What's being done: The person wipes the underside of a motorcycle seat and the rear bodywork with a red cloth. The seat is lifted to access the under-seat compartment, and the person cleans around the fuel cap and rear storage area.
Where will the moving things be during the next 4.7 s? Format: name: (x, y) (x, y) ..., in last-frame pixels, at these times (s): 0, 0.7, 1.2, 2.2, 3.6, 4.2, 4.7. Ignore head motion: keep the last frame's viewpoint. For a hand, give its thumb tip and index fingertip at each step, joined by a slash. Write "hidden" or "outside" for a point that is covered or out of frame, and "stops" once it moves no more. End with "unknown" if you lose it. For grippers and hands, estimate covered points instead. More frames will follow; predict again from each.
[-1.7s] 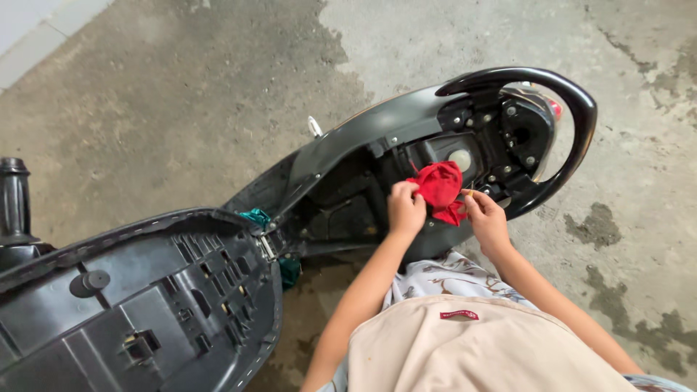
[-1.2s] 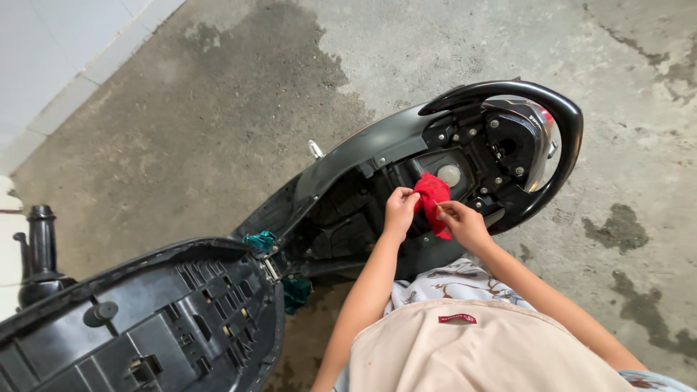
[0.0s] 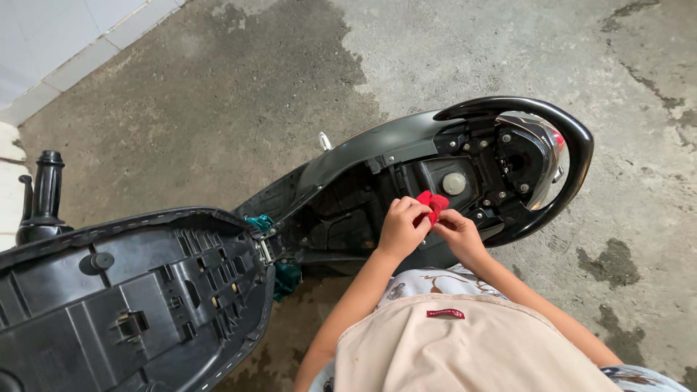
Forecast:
red cloth: (432, 205) (451, 217) (496, 218) (484, 212) (448, 230) (419, 204) (435, 222)
left hand: (428, 218)/(429, 212) (443, 221)/(441, 216) (438, 206)/(433, 198) (395, 241)/(393, 237) (380, 237)/(379, 232) (373, 242)/(373, 238) (395, 233)/(395, 228)
right hand: (434, 226)/(431, 218) (443, 220)/(439, 204) (483, 202)/(482, 192) (466, 206)/(456, 204) (432, 223)/(435, 221) (414, 185)/(413, 182) (434, 215)/(429, 214)

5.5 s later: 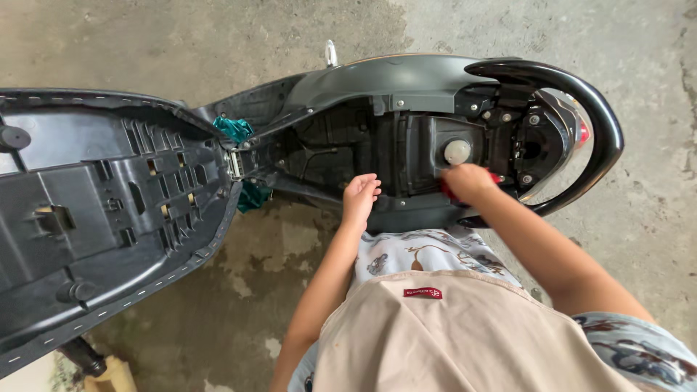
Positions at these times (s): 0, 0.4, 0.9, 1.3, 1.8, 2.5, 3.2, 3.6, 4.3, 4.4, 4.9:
red cloth: (455, 187) (480, 185) (434, 194) (470, 173) (439, 134) (477, 176) (516, 176) (501, 198) (457, 193) (439, 190) (424, 201)
left hand: (375, 181)/(376, 176) (359, 191)/(360, 186) (354, 192)/(354, 187) (353, 191)/(355, 186) (347, 194)/(348, 188) (364, 191)/(366, 187) (354, 194)/(358, 190) (365, 191)/(368, 187) (403, 191)/(406, 177) (428, 202)/(427, 175) (417, 186)/(412, 174)
right hand: (453, 181)/(449, 179) (481, 174)/(477, 171) (436, 185)/(438, 181) (476, 157)/(480, 155) (440, 125)/(446, 126) (484, 168)/(487, 165) (489, 149)/(493, 146) (473, 175)/(473, 176) (471, 172)/(472, 158) (457, 173)/(459, 159) (439, 198)/(438, 184)

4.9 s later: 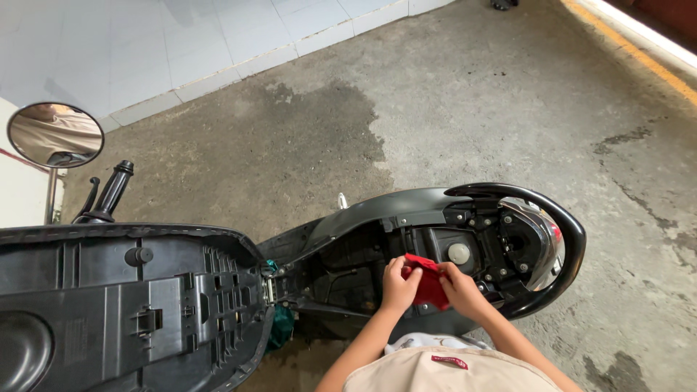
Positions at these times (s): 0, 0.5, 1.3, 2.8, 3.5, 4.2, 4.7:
red cloth: (428, 283) (424, 293) (416, 263) (421, 288) (409, 274) (410, 266) (435, 240)
small yellow-handled screwdriver: hidden hidden hidden hidden (422, 268) (402, 261) (367, 281)
left hand: (419, 269)/(412, 259) (411, 272)/(413, 269) (420, 274)/(423, 268) (412, 268)/(412, 267) (393, 265)/(391, 264) (393, 260)/(402, 258) (362, 280)/(366, 278)
right hand: (441, 280)/(437, 268) (435, 285)/(427, 274) (427, 285)/(425, 256) (418, 289)/(423, 258) (434, 274)/(436, 269) (407, 292)/(420, 254) (437, 260)/(436, 240)

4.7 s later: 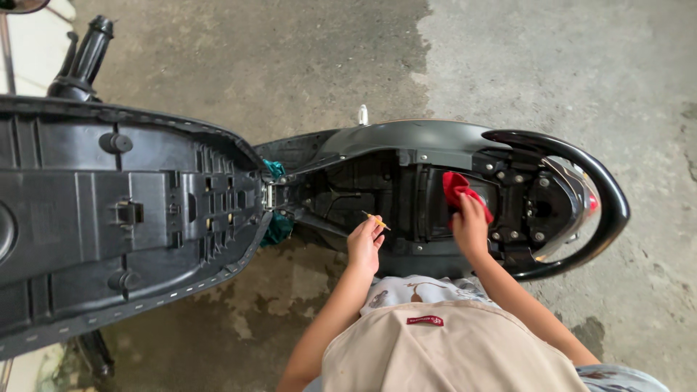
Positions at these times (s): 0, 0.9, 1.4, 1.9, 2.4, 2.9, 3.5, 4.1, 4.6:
red cloth: (462, 193) (484, 184) (459, 174) (452, 216) (452, 179) (468, 180) (485, 213) (455, 196) (479, 188)
small yellow-handled screwdriver: (377, 221) (375, 222) (384, 221) (390, 218) (385, 222) (390, 225) (399, 222) (384, 216) (365, 225)
left hand: (372, 219)/(377, 218) (370, 218)/(375, 217) (379, 217)/(385, 217) (385, 214)/(391, 214) (380, 219)/(387, 219) (385, 222)/(391, 222) (394, 216)/(401, 218) (379, 213)/(385, 212) (359, 223)/(365, 221)
right hand: (457, 214)/(463, 193) (462, 198)/(478, 178) (454, 194)/(446, 176) (442, 240)/(442, 220) (439, 200)/(440, 177) (467, 195)/(472, 181) (465, 233)/(484, 221) (450, 209)/(454, 195) (485, 196)/(492, 197)

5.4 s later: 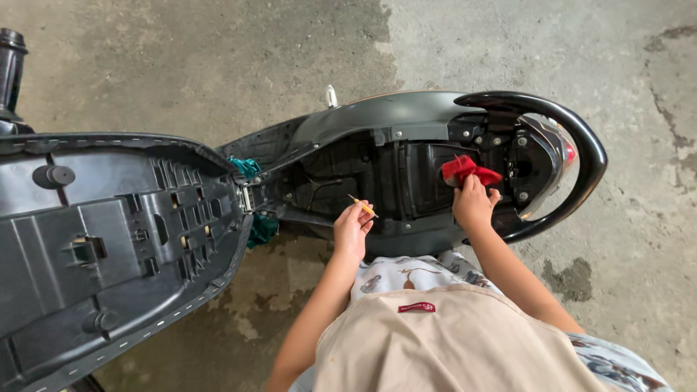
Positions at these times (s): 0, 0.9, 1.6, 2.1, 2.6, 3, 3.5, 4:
red cloth: (468, 172) (434, 159) (444, 197) (415, 192) (395, 215) (403, 230) (395, 223) (362, 196)
small yellow-handled screwdriver: (365, 207) (362, 210) (367, 213) (356, 218) (382, 214) (390, 208) (415, 194) (398, 209)
left hand: (358, 205)/(364, 204) (356, 207)/(362, 205) (361, 208)/(367, 207) (349, 216)/(354, 213) (379, 213)/(383, 207) (390, 213)/(392, 207) (382, 204)/(385, 210) (376, 204)/(368, 196)
right hand: (458, 193)/(468, 178) (426, 192)/(438, 160) (453, 213)/(464, 202) (424, 193)/(428, 185) (407, 206)/(401, 201) (398, 220)/(395, 212) (422, 199)/(411, 198) (407, 221)/(408, 214)

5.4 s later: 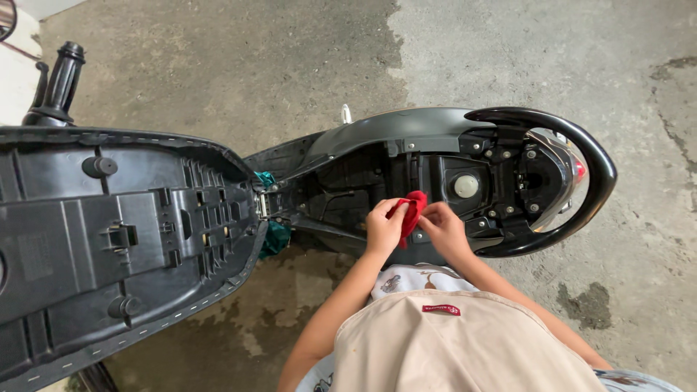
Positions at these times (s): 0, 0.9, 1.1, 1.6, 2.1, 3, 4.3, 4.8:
red cloth: (411, 215) (461, 190) (453, 192) (451, 197) (458, 191) (449, 192) (456, 213) (456, 213)
left hand: (404, 204)/(403, 200) (401, 217)/(398, 210) (390, 216)/(387, 210) (389, 216)/(390, 211) (387, 215)/(389, 210) (377, 212)/(378, 207) (375, 212)/(376, 207) (369, 212)/(371, 207)
right hand: (419, 218)/(422, 213) (462, 177)/(471, 178) (458, 177)/(464, 181) (456, 191)/(457, 184) (464, 183)/(466, 179) (453, 188)/(452, 187) (460, 211)/(454, 199) (458, 207)/(454, 193)

